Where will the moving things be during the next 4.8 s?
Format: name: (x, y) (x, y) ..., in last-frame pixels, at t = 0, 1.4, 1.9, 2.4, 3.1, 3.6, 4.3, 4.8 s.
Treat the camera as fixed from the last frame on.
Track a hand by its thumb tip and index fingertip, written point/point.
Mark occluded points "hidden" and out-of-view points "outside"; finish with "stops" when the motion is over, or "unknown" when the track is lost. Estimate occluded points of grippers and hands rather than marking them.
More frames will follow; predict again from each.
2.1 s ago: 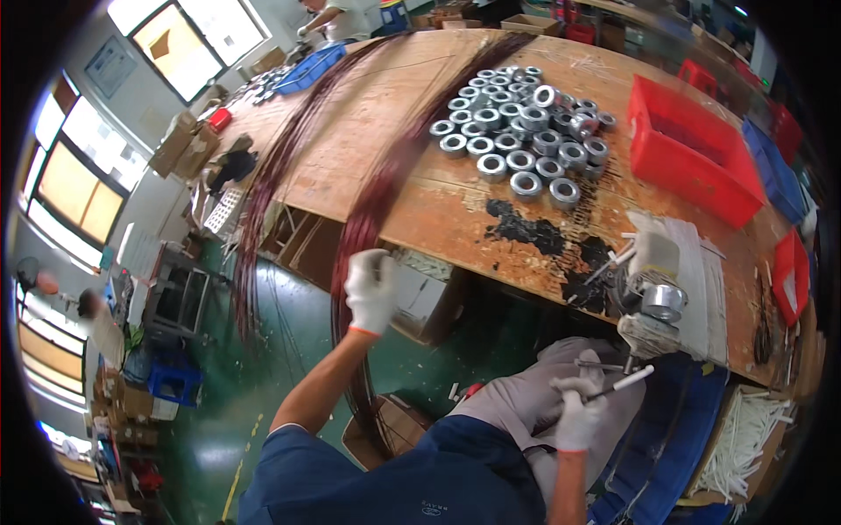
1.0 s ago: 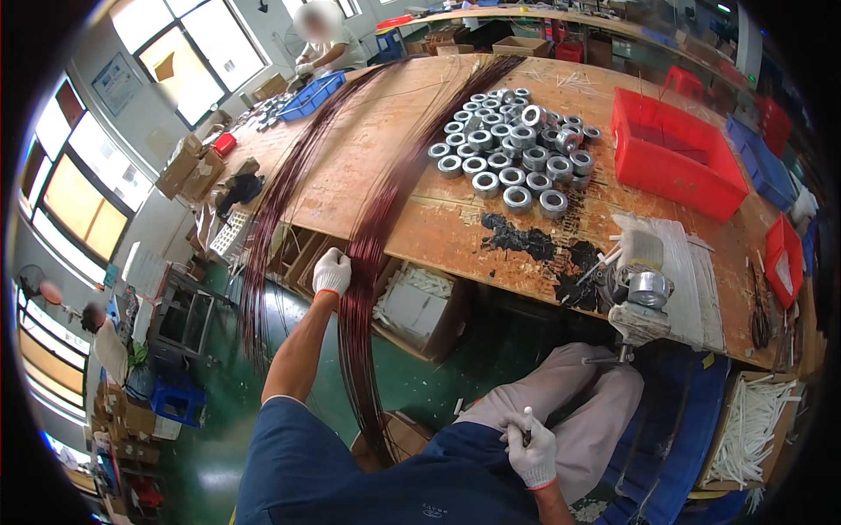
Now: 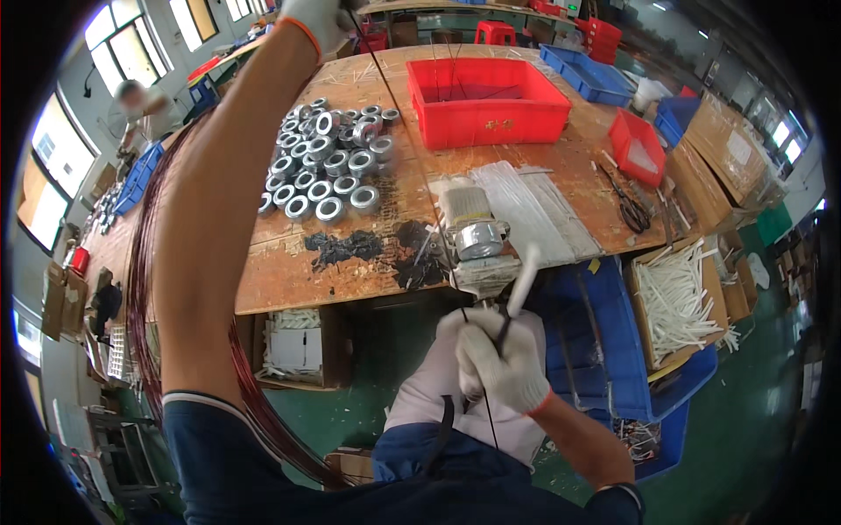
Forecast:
white-tipped winding hook tool: (506, 324) (589, 313) outside (656, 498) (638, 386) (596, 394) (563, 365) (538, 345)
single strand of red enamelled copper wire: (419, 164) (520, 257) (459, 210) (511, 296) (561, 390) (516, 398) (509, 306) (507, 299)
left hand: outside (469, 204)/(478, 214) (235, 57)/(236, 58) unknown
right hand: (465, 329)/(446, 330) (572, 290)/(551, 275) outside (673, 403)/(669, 388) (631, 374)/(609, 357) (661, 372)/(636, 380) (558, 517)/(563, 516) (517, 343)/(507, 341)

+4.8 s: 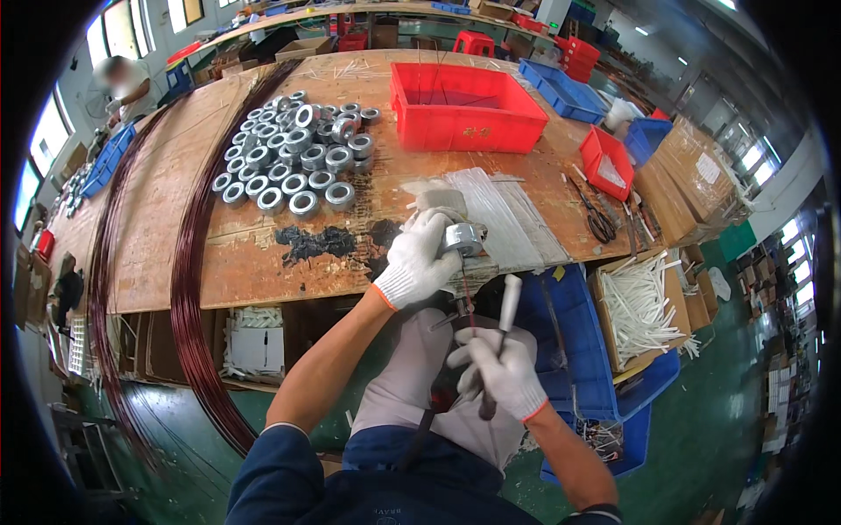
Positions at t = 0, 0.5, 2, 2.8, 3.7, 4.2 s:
white-tipped winding hook tool: (501, 344) (357, 283) (467, 310) (473, 314) (513, 502) hidden
single strand of red enamelled copper wire: (468, 299) (440, 377) (473, 181) (478, 215) (466, 304) (436, 340)
left hand: (453, 253)/(455, 226) (477, 249)/(459, 233) (442, 241)/(444, 242) (442, 244)/(446, 242) (427, 253)/(426, 233) (355, 141)/(417, 149)
right hand: (479, 343)/(468, 341) (408, 249)/(415, 239) (469, 339)/(459, 333) (462, 350)/(479, 340) outside/(523, 516) outside

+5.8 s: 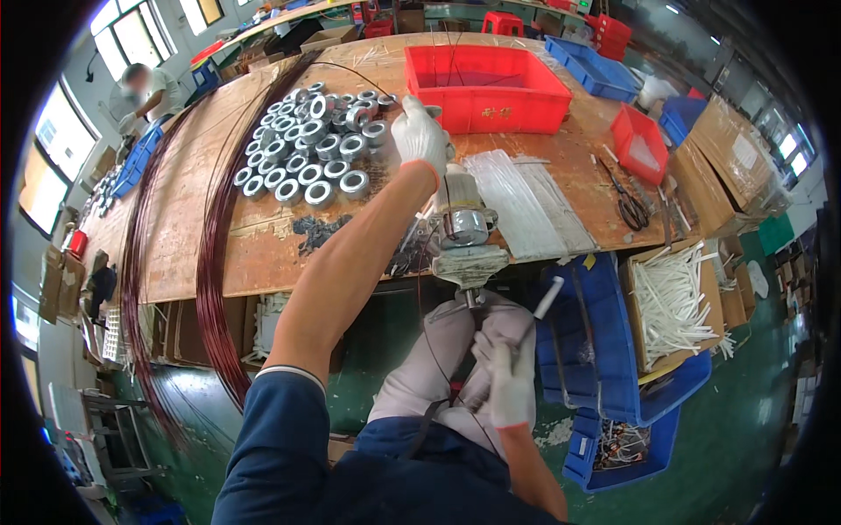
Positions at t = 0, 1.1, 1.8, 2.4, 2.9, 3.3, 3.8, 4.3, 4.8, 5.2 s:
white-tipped winding hook tool: (526, 335) (498, 518) (465, 274) outside (463, 276) (480, 404) (472, 362) (476, 363) (471, 383) (449, 317)
single strand of red enamelled copper wire: (445, 190) (479, 360) (442, 188) (528, 373) (433, 181) (475, 262) (461, 197) (475, 256) (468, 208) (439, 216)
left hand: (406, 95)/(434, 112) (449, 231)/(430, 182) (427, 104)/(453, 134) (511, 256)/(497, 206) (459, 114)/(435, 119) (466, 191)/(463, 178) (503, 87)/(489, 94) (487, 164)/(478, 156) (539, 115)/(523, 123) (469, 161)/(466, 149)
right hand: (490, 349)/(487, 344) outside (471, 298)/(461, 316) outside (465, 301)/(451, 321) (479, 446)/(468, 455) (471, 387)/(456, 400) (473, 400)/(461, 414) (476, 413)/(465, 422) (445, 344)/(439, 364)

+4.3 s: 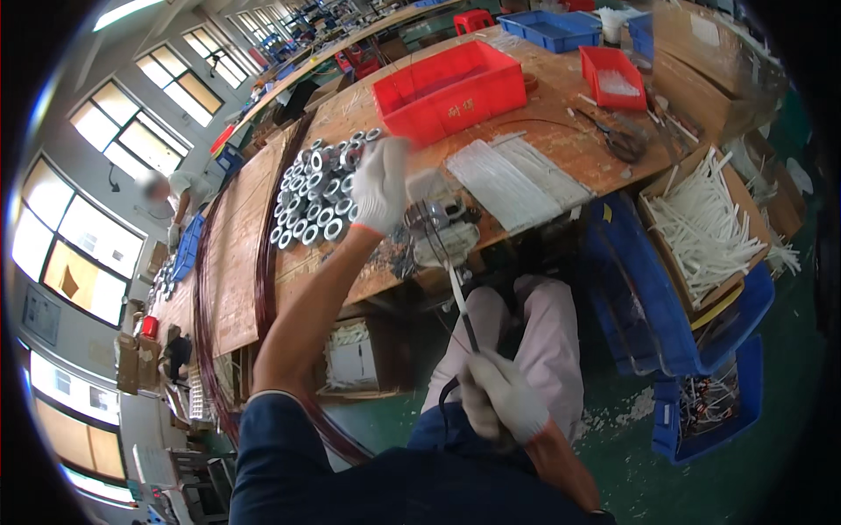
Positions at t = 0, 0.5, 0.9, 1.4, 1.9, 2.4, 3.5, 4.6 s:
white-tipped winding hook tool: (470, 333) (479, 356) (438, 297) (506, 377) (446, 312) (474, 343) (441, 303) (434, 277)
single strand of red enamelled copper wire: (434, 236) (426, 200) (418, 217) (431, 207) (417, 220) (427, 218) (414, 220) (403, 229)
left hand: (421, 159)/(420, 155) (447, 98)/(447, 111) (424, 162)/(422, 153) (491, 105)/(487, 107) (411, 151)/(409, 147) (502, 128)/(484, 142) (486, 142)/(468, 152) (399, 160)/(388, 178)
right hand: (475, 370)/(468, 386) (487, 384)/(483, 396) (440, 322)/(438, 341) (507, 401)/(503, 419) (439, 349)/(441, 362) (463, 380)/(460, 401) (456, 337)/(447, 360) (437, 283)/(430, 305)

